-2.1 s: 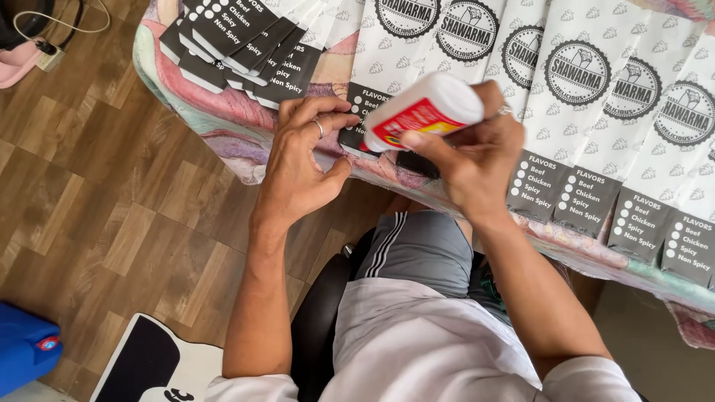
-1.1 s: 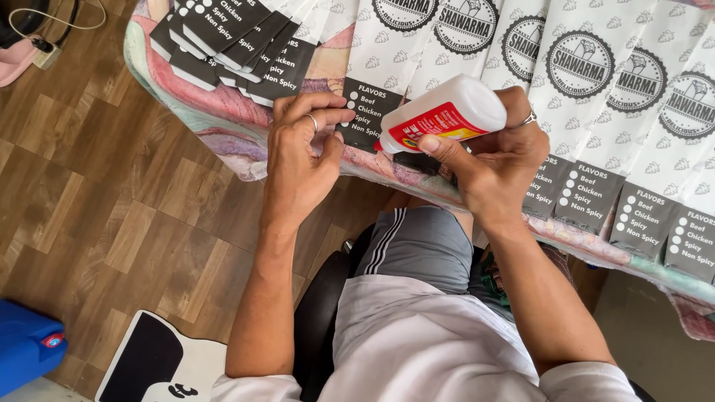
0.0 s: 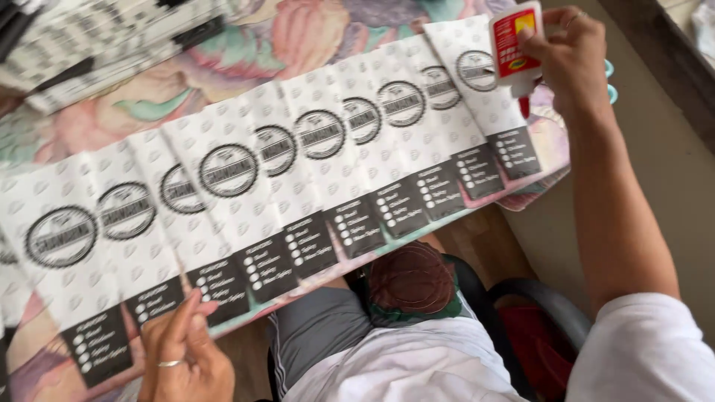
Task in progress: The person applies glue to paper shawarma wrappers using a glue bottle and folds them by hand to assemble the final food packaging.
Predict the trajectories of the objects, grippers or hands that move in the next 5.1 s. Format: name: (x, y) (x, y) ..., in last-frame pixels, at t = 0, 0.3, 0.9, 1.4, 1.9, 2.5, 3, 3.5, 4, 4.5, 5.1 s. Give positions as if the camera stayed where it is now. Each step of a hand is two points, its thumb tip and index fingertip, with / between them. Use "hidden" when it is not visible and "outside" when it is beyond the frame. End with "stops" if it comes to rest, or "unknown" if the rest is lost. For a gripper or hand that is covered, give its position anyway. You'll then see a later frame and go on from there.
left hand: (193, 313)/(196, 291) (437, 220)/(434, 207) (548, 181)/(533, 160) (525, 172)/(521, 170) (515, 168)/(509, 174) (518, 164)/(522, 166) (521, 171)/(513, 159) (511, 174)/(519, 153) (518, 171)/(517, 156) (508, 179)/(515, 157) (507, 175)/(520, 150)
right hand: (522, 30)/(536, 26) (527, 31)/(531, 27) (555, 161)/(546, 145) (548, 157)/(546, 157) (535, 155)/(546, 153) (532, 152)/(544, 139) (532, 154)/(540, 145) (534, 157)/(531, 149) (530, 162)/(534, 153) (519, 166)/(532, 148) (550, 151)/(545, 144)

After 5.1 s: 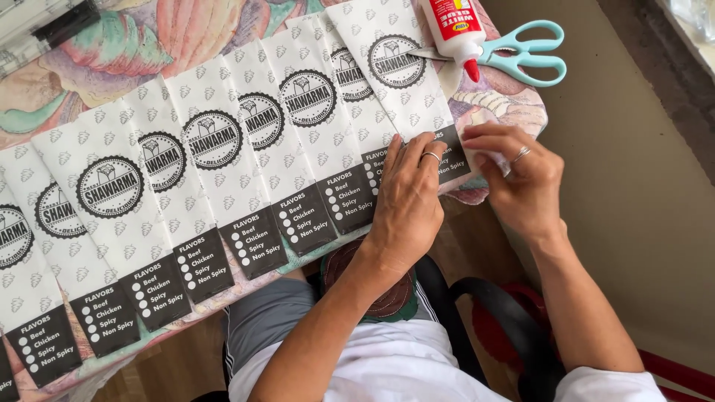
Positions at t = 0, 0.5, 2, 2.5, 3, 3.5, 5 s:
left hand: (431, 178)/(443, 149) (394, 213)/(395, 190) (410, 198)/(388, 192) (365, 219)/(359, 205) (350, 232)/(344, 232) (348, 229)/(341, 227) (344, 229)/(331, 229)
right hand: (472, 152)/(463, 146) (416, 201)/(414, 193) (414, 180)/(419, 176) (415, 185)/(409, 183) (364, 218)/(367, 216) (367, 215)/(366, 214) (364, 207)/(370, 205)

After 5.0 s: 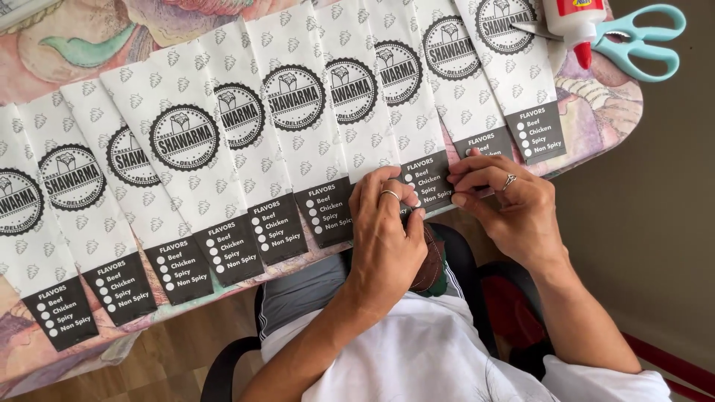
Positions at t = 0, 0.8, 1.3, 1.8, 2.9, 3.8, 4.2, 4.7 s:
shawarma paper wrapper: (359, 124) (359, 124) (359, 124) (356, 122) (358, 121) (365, 109) stops
left hand: (416, 209)/(409, 210) (428, 205)/(419, 194) (378, 239)/(378, 227) (379, 233)/(376, 235) (390, 221)/(372, 217) (334, 256)/(331, 248) (333, 253)/(331, 253) (331, 241)/(319, 241)
right hand: (449, 192)/(457, 191) (444, 191)/(450, 188) (403, 231)/(405, 229) (406, 218)/(405, 221) (399, 210)/(400, 206) (355, 241)/(350, 240) (354, 239)/(356, 242) (339, 234)/(342, 222)

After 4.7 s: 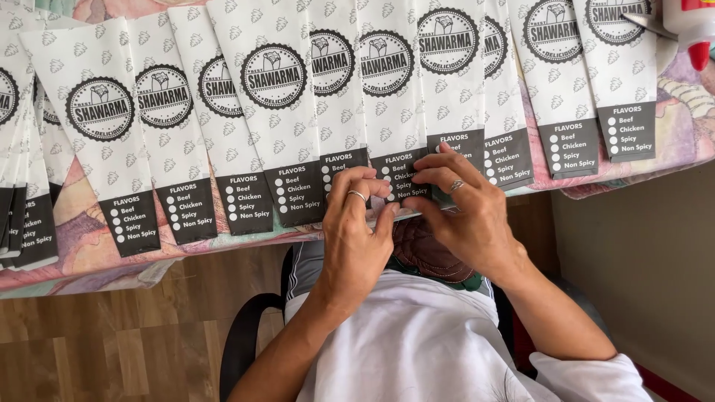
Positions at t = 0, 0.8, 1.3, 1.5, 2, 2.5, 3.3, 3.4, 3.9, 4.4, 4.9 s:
shawarma paper wrapper: (335, 99) (335, 99) (346, 105) (346, 107) (347, 108) (347, 108) (349, 96) stops
left hand: (392, 204)/(385, 199) (355, 225)/(348, 210) (343, 224)/(343, 218) (343, 222)/(343, 222) (344, 208)/(333, 207) (363, 205)/(337, 202) (299, 229)/(292, 218) (298, 228)/(292, 218) (289, 220)/(291, 225) (287, 213)/(282, 219) (287, 209)/(271, 199)
right hand: (407, 194)/(415, 182) (423, 188)/(401, 188) (374, 216)/(374, 215) (376, 213)/(377, 215) (359, 205)/(361, 194) (368, 206)/(367, 195) (317, 220)/(316, 215) (320, 222)/(320, 217) (320, 212)/(326, 218) (312, 209)/(314, 198) (324, 212)/(317, 200)

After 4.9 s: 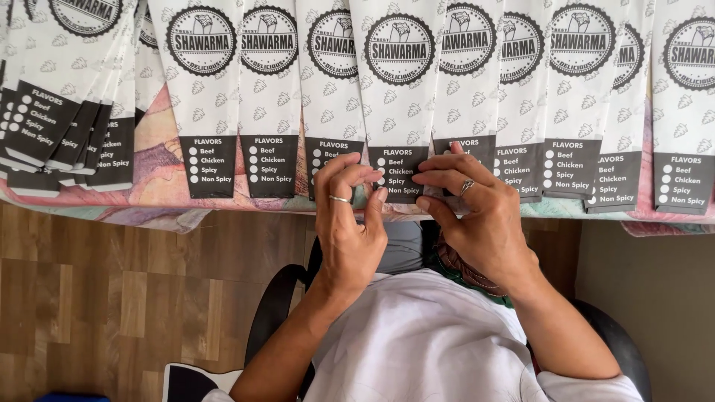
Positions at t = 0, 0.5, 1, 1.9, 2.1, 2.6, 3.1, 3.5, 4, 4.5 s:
shawarma paper wrapper: (333, 85) (333, 85) (337, 94) (336, 94) (336, 94) (349, 91) stops
shawarma paper wrapper: (269, 82) (269, 82) (269, 82) (269, 82) (269, 82) (269, 82) (284, 90) (282, 91) (282, 90) (294, 90)
left hand: (379, 185)/(371, 171) (318, 209)/(319, 191) (322, 207)/(322, 211) (344, 192)/(309, 178) (313, 188)/(306, 178) (294, 208)/(259, 181) (263, 208)/(264, 206) (270, 193)/(253, 198) (257, 191)/(243, 174) (233, 206)/(243, 198)
right hand: (417, 195)/(416, 182) (380, 203)/(357, 197) (349, 206)/(355, 210) (350, 195)/(350, 185) (350, 197)/(351, 189) (313, 203)/(291, 198) (293, 205)/(298, 207) (290, 195)/(291, 191) (292, 197)/(285, 184) (296, 198)/(288, 187)

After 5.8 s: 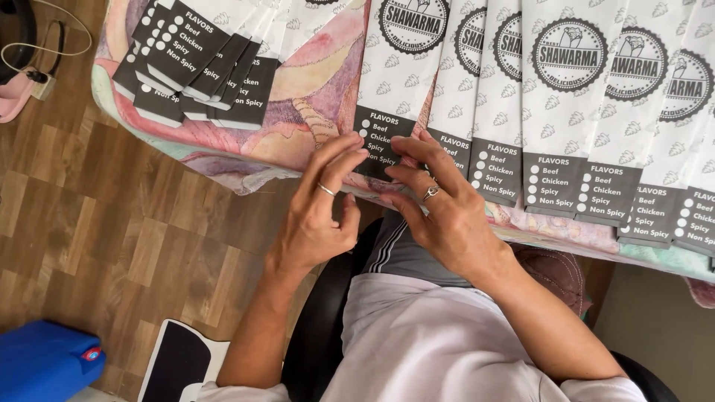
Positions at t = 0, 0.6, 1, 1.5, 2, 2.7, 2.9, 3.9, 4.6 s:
left hand: (338, 191)/(362, 149) (347, 175)/(347, 180) (346, 166)/(341, 176) (344, 173)/(345, 154) (381, 167)/(336, 147) (347, 159)/(327, 148) (340, 161)/(325, 145) (364, 144)/(355, 136) (473, 102)/(424, 31)
right hand: (384, 193)/(388, 170) (389, 188)/(390, 186) (392, 179)/(391, 183) (374, 173)/(388, 166) (383, 180)/(392, 171) (378, 176)/(394, 165) (382, 172)/(393, 163) (392, 195)/(391, 157) outside

